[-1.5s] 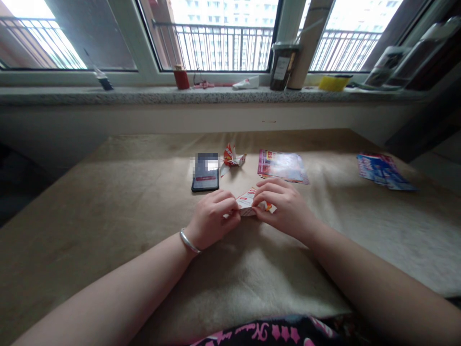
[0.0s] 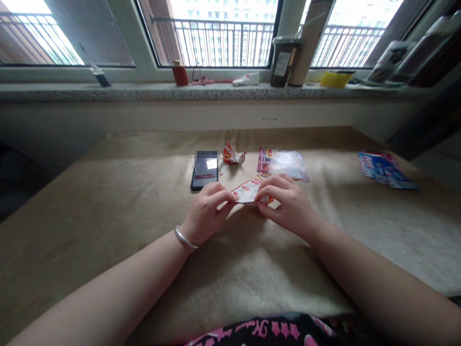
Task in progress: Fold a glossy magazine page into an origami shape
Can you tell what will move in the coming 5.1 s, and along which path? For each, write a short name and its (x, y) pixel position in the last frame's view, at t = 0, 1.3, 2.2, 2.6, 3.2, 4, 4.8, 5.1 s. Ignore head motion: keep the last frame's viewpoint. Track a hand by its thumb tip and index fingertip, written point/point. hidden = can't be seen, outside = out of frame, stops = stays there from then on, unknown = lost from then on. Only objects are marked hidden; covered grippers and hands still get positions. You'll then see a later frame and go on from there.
colorful glossy magazine page: (251, 191) (242, 191) (243, 191) (241, 200) stops
left hand: (236, 201)/(237, 203) (228, 195)/(223, 178) (229, 201)/(237, 192) (226, 188)/(232, 193) (231, 200)/(238, 194) (247, 221)/(255, 217) (246, 228)/(258, 218) (246, 229)/(259, 217)
right hand: (260, 201)/(258, 203) (252, 205)/(253, 191) (267, 197)/(260, 198) (256, 210)/(249, 210) (262, 212)/(254, 213) (263, 203)/(257, 206) (265, 206)/(262, 208) (260, 204)/(258, 207)

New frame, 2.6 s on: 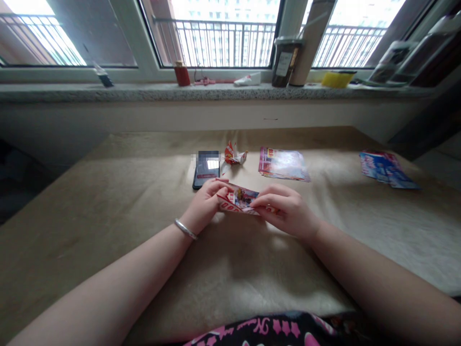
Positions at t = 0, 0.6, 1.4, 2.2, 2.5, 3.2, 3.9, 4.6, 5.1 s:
left hand: (228, 188)/(234, 192) (233, 199)/(241, 194) (249, 220)/(257, 216) (248, 228)/(260, 217) (248, 228)/(260, 216) (247, 229)/(262, 216) (248, 229)/(261, 216) (248, 230)/(258, 215) (246, 230)/(251, 206)
right hand: (258, 209)/(252, 209) (264, 212)/(256, 213) (265, 203)/(259, 205) (267, 206)/(263, 207) (261, 204)/(260, 206) (264, 194)/(263, 194) (263, 191)/(264, 192) (264, 200)/(262, 199) (263, 202)/(265, 202)

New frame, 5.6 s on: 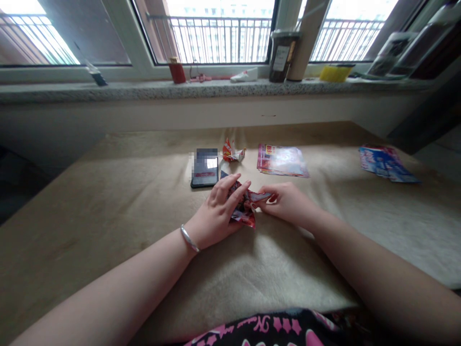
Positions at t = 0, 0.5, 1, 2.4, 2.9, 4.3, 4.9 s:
colorful glossy magazine page: (246, 201) (244, 200) (244, 198) (246, 192) (246, 190) (246, 191) (244, 187)
left hand: (248, 219)/(250, 185) (246, 212)/(247, 183) (246, 206)/(242, 195) (240, 201)/(244, 198) (239, 201)/(243, 197) (236, 197)/(241, 196) (239, 201)/(247, 192)
right hand: (260, 204)/(255, 204) (255, 203)/(250, 202) (255, 202)/(251, 206) (259, 200)/(255, 199) (259, 199)/(249, 198) (256, 204)/(254, 195) (251, 206)/(247, 192)

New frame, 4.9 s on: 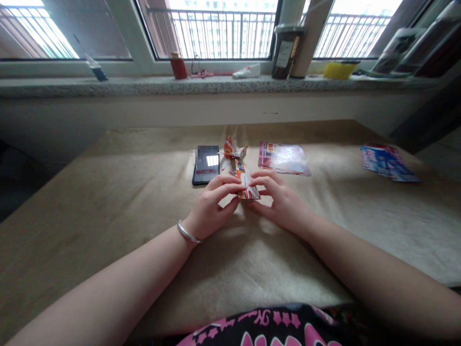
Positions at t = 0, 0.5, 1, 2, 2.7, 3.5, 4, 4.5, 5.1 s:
colorful glossy magazine page: (245, 185) (253, 189) (251, 190) (249, 194) (246, 193) (244, 193) stops
left hand: (240, 198)/(249, 189) (240, 207)/(247, 203) (252, 226)/(254, 208) (249, 220)/(258, 209) (249, 221)/(262, 215) (247, 224)/(257, 218) (250, 225)/(257, 215) (252, 226)/(258, 212) (254, 227)/(260, 214)
right hand: (252, 203)/(249, 189) (265, 192)/(263, 161) (263, 192)/(261, 169) (269, 213)/(266, 214) (267, 205)/(266, 207) (263, 201)/(263, 204) (261, 197)/(262, 200) (264, 199)/(266, 202) (261, 197)/(261, 199)

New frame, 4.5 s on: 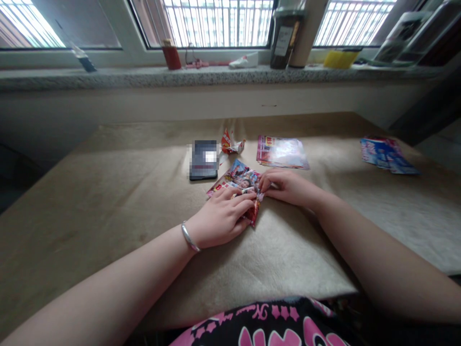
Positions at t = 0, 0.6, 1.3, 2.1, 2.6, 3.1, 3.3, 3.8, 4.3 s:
colorful glossy magazine page: (239, 187) (239, 189) (241, 189) (242, 189) (244, 191) (246, 195) (246, 195) (247, 196) (242, 195)
left hand: (251, 221)/(257, 207) (253, 222)/(259, 209) (252, 223)/(261, 210) (251, 223)/(259, 208) (253, 226)/(256, 202) (253, 224)/(252, 179) (252, 221)/(249, 175) (252, 220)/(249, 175) (242, 200)/(244, 170)
right hand: (263, 193)/(264, 196) (260, 191)/(260, 194) (263, 189)/(261, 191) (259, 185)/(259, 183) (265, 191)/(263, 192) (263, 195)/(262, 194) (261, 195)/(260, 193) (259, 195)/(259, 194) (257, 190)/(254, 191)

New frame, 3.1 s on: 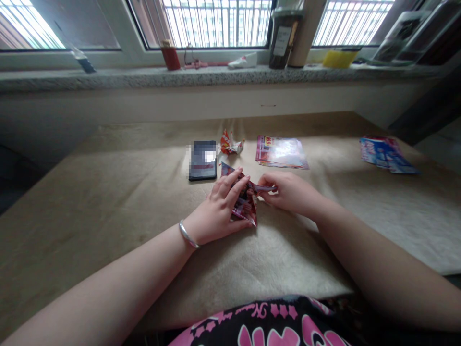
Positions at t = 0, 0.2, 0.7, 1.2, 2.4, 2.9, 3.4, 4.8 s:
colorful glossy magazine page: (245, 195) (245, 195) (246, 196) (241, 195) (243, 190) (244, 185) (243, 182) (246, 176)
left hand: (252, 224)/(251, 179) (251, 221)/(247, 176) (251, 220)/(247, 176) (241, 200)/(243, 170) (242, 197)/(244, 192) (237, 192)/(238, 188) (235, 187)/(236, 184) (246, 205)/(251, 206)
right hand: (262, 195)/(261, 194) (260, 195)/(259, 193) (258, 195)/(257, 194) (256, 190)/(252, 191) (252, 192)/(253, 192) (256, 187)/(254, 184) (258, 188)/(258, 189) (257, 187)/(255, 195)

